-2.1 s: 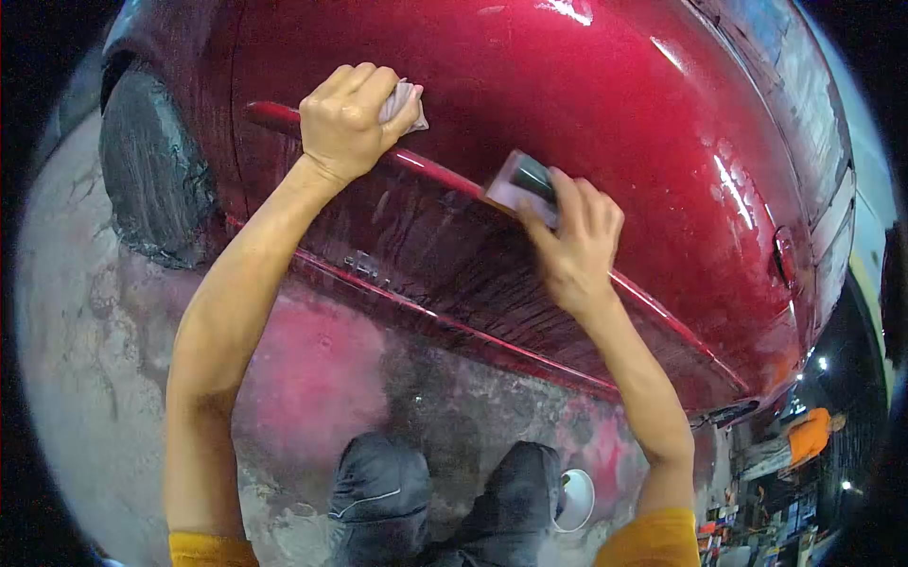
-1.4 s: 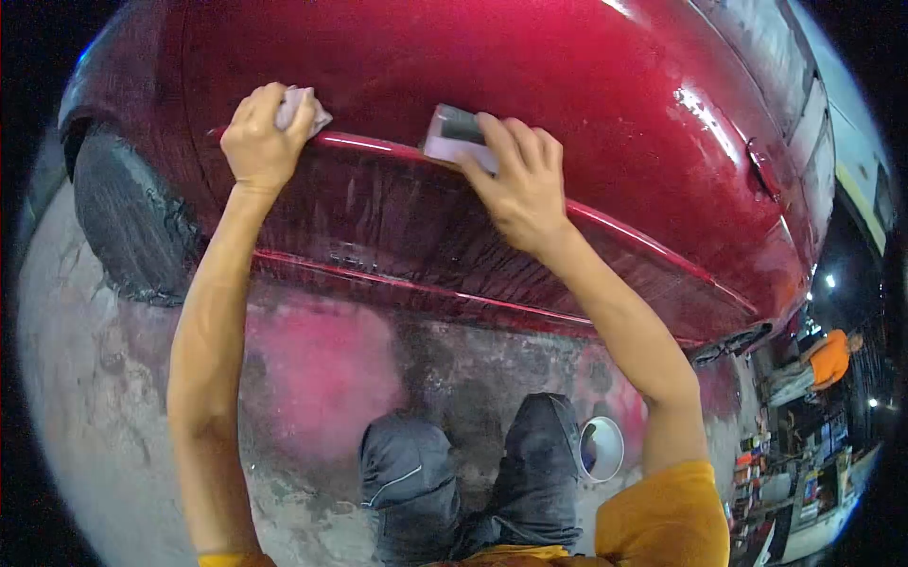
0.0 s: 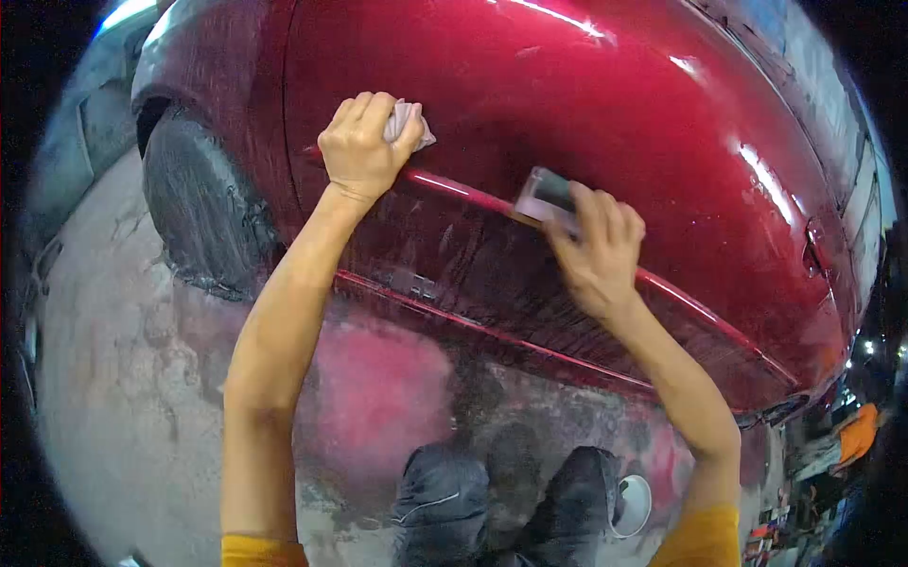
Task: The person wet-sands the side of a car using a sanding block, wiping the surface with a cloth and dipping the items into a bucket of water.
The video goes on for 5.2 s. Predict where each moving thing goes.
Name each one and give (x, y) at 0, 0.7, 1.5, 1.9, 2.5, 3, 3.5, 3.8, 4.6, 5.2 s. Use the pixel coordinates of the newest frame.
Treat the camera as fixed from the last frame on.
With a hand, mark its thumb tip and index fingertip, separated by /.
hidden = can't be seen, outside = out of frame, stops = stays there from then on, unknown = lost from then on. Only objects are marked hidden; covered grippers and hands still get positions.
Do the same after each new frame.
pale pink cloth: (407, 125) (366, 109) (376, 76) (368, 86) (326, 77) (301, 82) (320, 125) (355, 147) (594, 205) (638, 375)
pink sanding block with dark sandpaper: (555, 203) (487, 174) (403, 141) (464, 165) (352, 130) (352, 127) (546, 194) (703, 286) (738, 322) (714, 443)
left hand: (414, 108)/(393, 110) (371, 92)/(348, 102) (384, 61)/(362, 61) (374, 68)/(351, 73) (334, 63)/(313, 67) (312, 63)/(290, 79) (329, 107)/(316, 108) (367, 126)/(355, 118) (605, 199)/(604, 186) (654, 367)/(649, 364)
right hand: (558, 240)/(553, 211) (496, 212)/(487, 180) (411, 184)/(413, 162) (471, 201)/(470, 173) (352, 167)/(354, 146) (336, 163)/(346, 145) (541, 239)/(546, 214) (693, 307)/(701, 296) (723, 328)/(735, 330) (716, 443)/(711, 440)

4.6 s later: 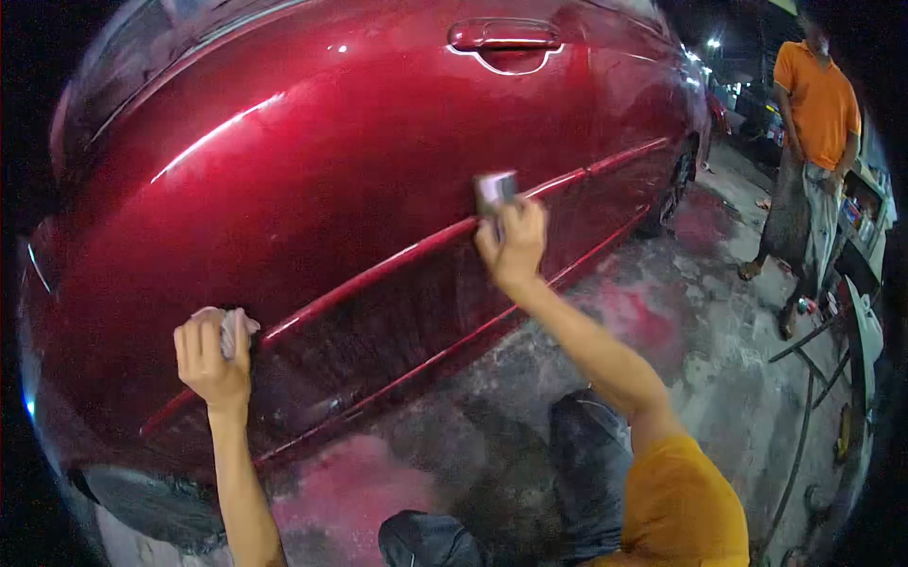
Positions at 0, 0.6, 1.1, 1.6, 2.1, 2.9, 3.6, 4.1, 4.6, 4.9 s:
pale pink cloth: (227, 329) (455, 342) (616, 403) (613, 408) (614, 394) (622, 403) (620, 406) (630, 368) (598, 232) (582, 187)
pink sanding block with dark sandpaper: (497, 198) (619, 290) (668, 377) (668, 392) (664, 396) (666, 392) (663, 390) (663, 399) (681, 382) (684, 382)
left hand: (232, 311)/(217, 312) (464, 319)/(459, 320) (618, 412)/(616, 399) (608, 417)/(609, 411) (619, 407)/(618, 395) (630, 408)/(620, 397) (631, 403)/(624, 393) (619, 351)/(629, 352) (606, 241)/(596, 220) (605, 212)/(602, 201)
right hand: (488, 220)/(501, 208) (620, 289)/(615, 289) (674, 372)/(670, 376) (678, 390)/(672, 390) (679, 389)/(666, 391) (682, 387)/(665, 386) (678, 384)/(665, 383) (680, 390)/(664, 390) (696, 376)/(684, 375) (699, 375)/(685, 374)

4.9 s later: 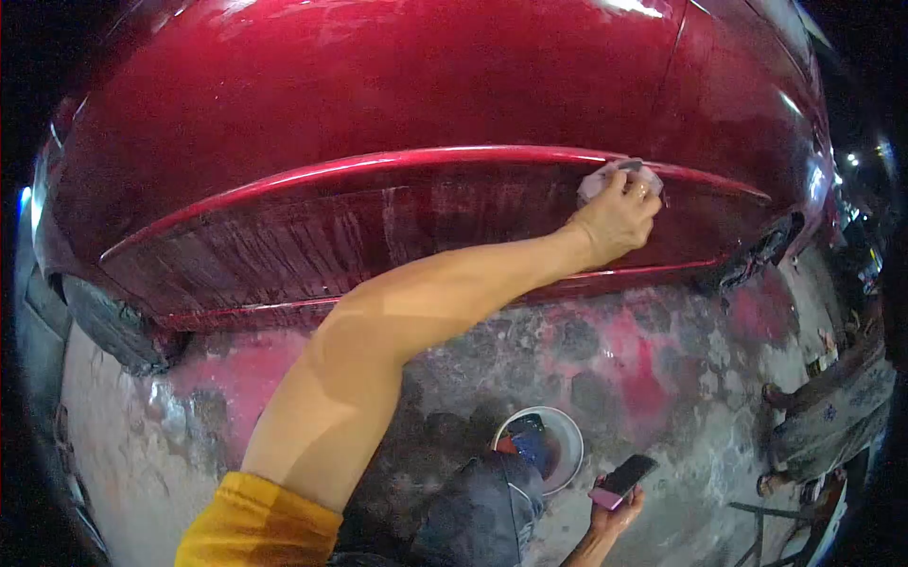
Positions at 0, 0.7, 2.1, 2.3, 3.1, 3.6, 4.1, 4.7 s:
pale pink cloth: (621, 180) (392, 180) (473, 182) (258, 207) (170, 259) (395, 204) (554, 205) (563, 190)
pink sanding block with dark sandpaper: (623, 481) (609, 428) (612, 384) (601, 358) (508, 338) (595, 377) (634, 425) (618, 408)
left hand: (638, 228)/(640, 211) (395, 219)/(401, 203) (469, 228)/(464, 217) (271, 239)/(267, 227) (195, 262)/(171, 248) (409, 239)/(413, 224) (561, 233)/(562, 227) (597, 226)/(595, 219)
right hand: (643, 485)/(631, 473) (634, 430)/(620, 421) (636, 376)/(621, 371) (626, 352)/(607, 348) (523, 328)/(518, 323) (615, 374)/(604, 369) (652, 423)/(644, 420) (642, 407)/(629, 400)

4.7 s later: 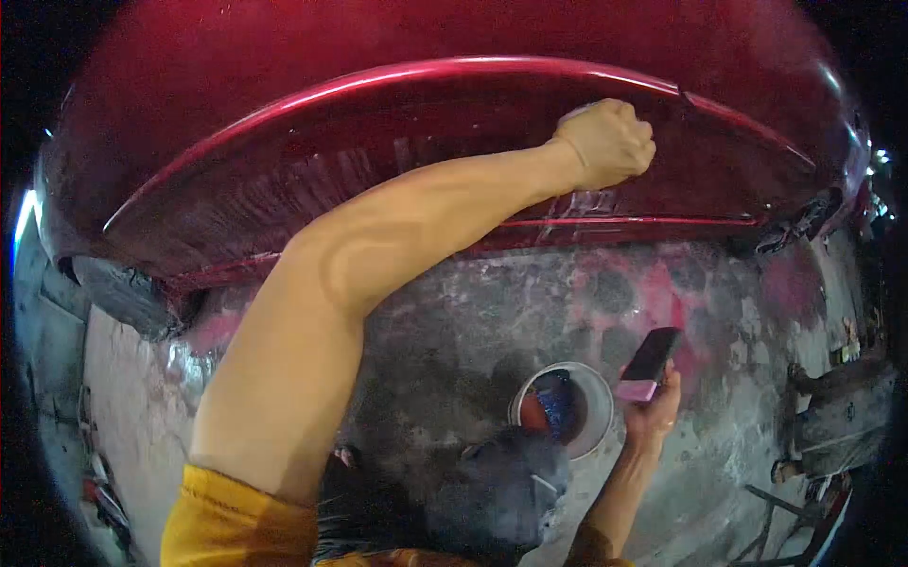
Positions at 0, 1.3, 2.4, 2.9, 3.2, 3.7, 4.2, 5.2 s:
pale pink cloth: (589, 116) (301, 183) (396, 204) (369, 193) (546, 179) (494, 201) (224, 204) (250, 213)
pink sanding block with dark sandpaper: (647, 363) (603, 411) (567, 398) (566, 394) (563, 395) (561, 390) hidden hidden
left hand: (627, 156)/(624, 149) (316, 184)/(305, 173) (395, 233)/(402, 224) (379, 203)/(379, 191) (548, 210)/(554, 198) (493, 235)/(497, 223) (249, 211)/(230, 200) (268, 225)/(252, 219)
right hand: (672, 365)/(659, 355) (610, 414)/(609, 414) (566, 407)/(581, 403) (560, 402)/(575, 399) (557, 401)/(573, 401) (556, 403)/(574, 400) (531, 396)/(555, 385) (470, 393)/(494, 379)

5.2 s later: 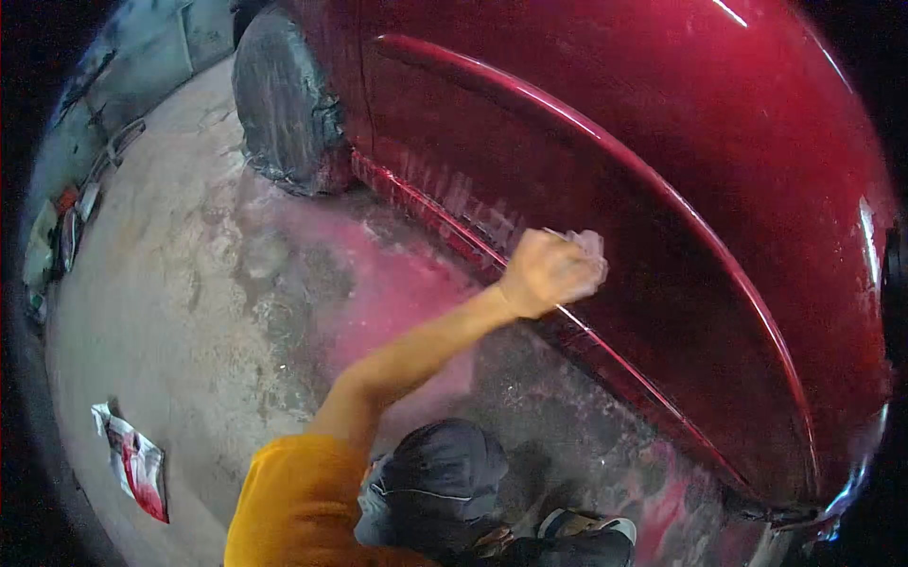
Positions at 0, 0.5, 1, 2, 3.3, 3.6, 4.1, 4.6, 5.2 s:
pale pink cloth: (586, 255) (431, 182) (471, 208) (689, 304) (715, 433) (678, 400) (723, 442) (701, 424) (782, 445)
left hand: (586, 284)/(592, 273) (433, 173)/(415, 171) (478, 207)/(461, 197) (683, 317)/(705, 306) (698, 456)/(706, 452) (656, 415)/(667, 411) (709, 464)/(716, 459) (680, 437)/(692, 434) (758, 462)/(770, 460)
right hand: (552, 507)/(571, 505) (551, 509)/(569, 508) (553, 521)/(569, 521) (575, 532)/(586, 536) (575, 533)/(582, 536) (576, 534)/(584, 536) (572, 528)/(586, 533) (580, 535)/(586, 537) (574, 528)/(575, 533)

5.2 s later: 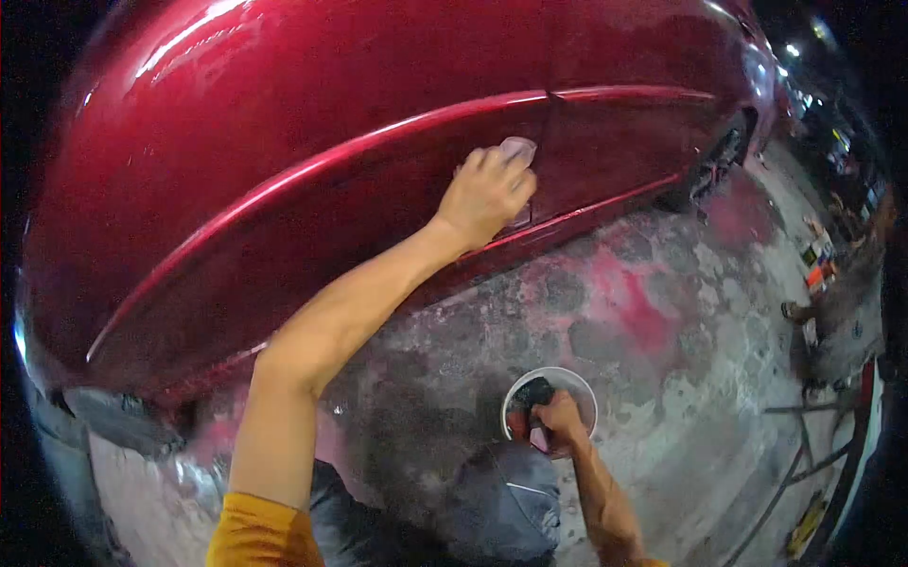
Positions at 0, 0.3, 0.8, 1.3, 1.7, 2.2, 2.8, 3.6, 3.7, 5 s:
pale pink cloth: (511, 155) (526, 135) (463, 164) (521, 144) (425, 160) (425, 157) (419, 167) (402, 164) (402, 160) (385, 165)
pink sanding block with dark sandpaper: (536, 407) (536, 403) (534, 403) (560, 377) (528, 167) (430, 199) (526, 202) (542, 182) (523, 194) (461, 158)
left hand: (515, 198)/(524, 178) (524, 175)/(539, 155) (457, 205)/(481, 184) (517, 187)/(529, 171) (431, 162)/(429, 132) (434, 159)/(438, 128) (410, 175)/(426, 141) (406, 170)/(409, 142) (407, 167)/(407, 138) (395, 173)/(390, 142)
right hand: (533, 410)/(546, 409) (540, 405)/(548, 401) (536, 406)/(548, 402) (563, 363)/(564, 362) (494, 166)/(519, 158) (403, 225)/(428, 197) (506, 218)/(528, 202) (517, 188)/(538, 182) (488, 207)/(507, 200) (442, 185)/(470, 169)

